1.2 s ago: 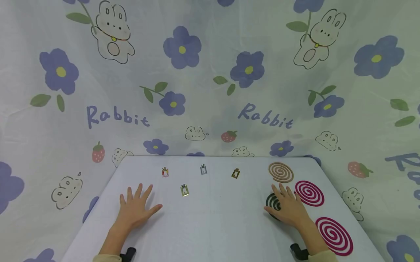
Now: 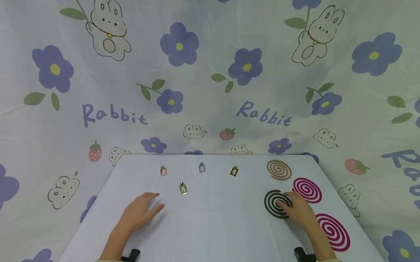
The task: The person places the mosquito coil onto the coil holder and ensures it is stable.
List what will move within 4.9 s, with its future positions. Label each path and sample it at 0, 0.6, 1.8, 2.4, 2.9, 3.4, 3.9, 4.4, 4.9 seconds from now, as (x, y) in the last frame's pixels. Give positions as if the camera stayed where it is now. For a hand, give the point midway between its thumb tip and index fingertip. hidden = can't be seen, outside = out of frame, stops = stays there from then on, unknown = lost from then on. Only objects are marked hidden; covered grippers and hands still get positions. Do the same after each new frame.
dark green mosquito coil: (278, 203) (278, 203) (274, 204) (269, 204) stops
left hand: (155, 202) (166, 205) (190, 209) (202, 210) (213, 209) (226, 207) (236, 206) (243, 206) (249, 207)
right hand: (279, 200) (284, 205) (280, 207) (276, 209) (273, 209) (273, 208) (274, 208) (273, 210) (273, 212)

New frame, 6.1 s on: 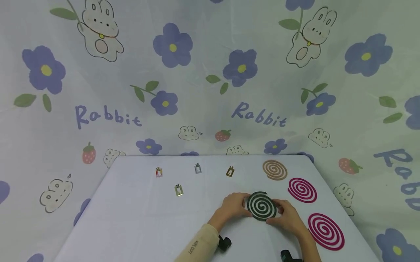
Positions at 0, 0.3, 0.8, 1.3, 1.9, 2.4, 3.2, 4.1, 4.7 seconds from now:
dark green mosquito coil: (261, 206) (260, 205) (254, 204) (248, 202) (240, 202) (235, 202) (224, 200) (208, 198) (200, 197)
left hand: (249, 209) (249, 205) (242, 201) (236, 200) (228, 202) (223, 202) (212, 201) (196, 199) (188, 199)
right hand: (267, 213) (265, 211) (260, 207) (254, 205) (245, 204) (239, 203) (229, 202) (213, 200) (203, 199)

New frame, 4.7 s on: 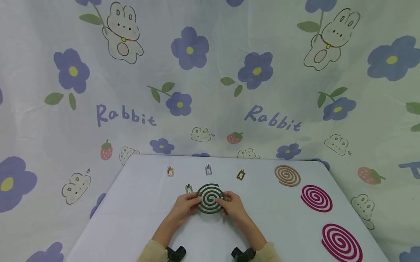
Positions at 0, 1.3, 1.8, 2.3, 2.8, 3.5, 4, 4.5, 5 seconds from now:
dark green mosquito coil: (211, 199) (200, 195) (199, 190) (194, 187) (191, 183) stops
left hand: (198, 199) (187, 195) (187, 192) (183, 189) (181, 184) stops
right hand: (213, 200) (202, 195) (199, 191) (195, 187) (191, 183) stops

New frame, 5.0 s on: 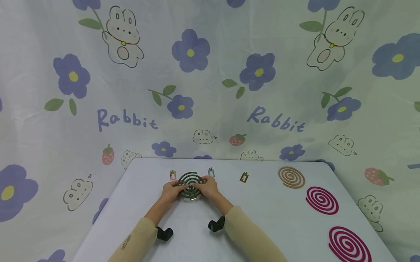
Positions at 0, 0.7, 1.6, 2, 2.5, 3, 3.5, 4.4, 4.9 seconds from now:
left hand: (182, 186) (181, 187) (181, 188) (180, 188) (180, 187) (179, 187) (175, 190) (175, 203) (190, 206)
right hand: (191, 184) (190, 185) (190, 187) (190, 186) (192, 187) (195, 188) (200, 189) (229, 191) (245, 189)

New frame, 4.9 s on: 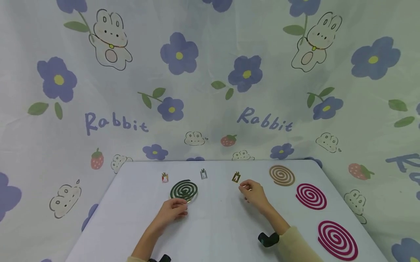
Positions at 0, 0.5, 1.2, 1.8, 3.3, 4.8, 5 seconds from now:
tan mosquito coil: (282, 175) (282, 175) (282, 175) (282, 175) (278, 179) (268, 194) (265, 196)
left hand: (182, 207) (196, 206) (213, 207) (221, 207) (244, 205) (244, 199) (243, 199)
right hand: (236, 189) (253, 185) (272, 183) (275, 182) (271, 188) (259, 207) (257, 209)

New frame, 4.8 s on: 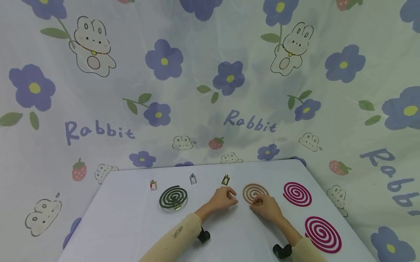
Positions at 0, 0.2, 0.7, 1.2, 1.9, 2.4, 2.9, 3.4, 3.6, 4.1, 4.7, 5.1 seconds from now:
tan mosquito coil: (256, 194) (254, 196) (251, 200) (250, 202) (251, 202) (251, 201) (251, 202) (251, 201) (250, 201) (249, 202) stops
right hand: (249, 208) (247, 210) (244, 214) (255, 206) (259, 207) (257, 207) (257, 209) (257, 207) (256, 207) (256, 204) (256, 203) (252, 205)

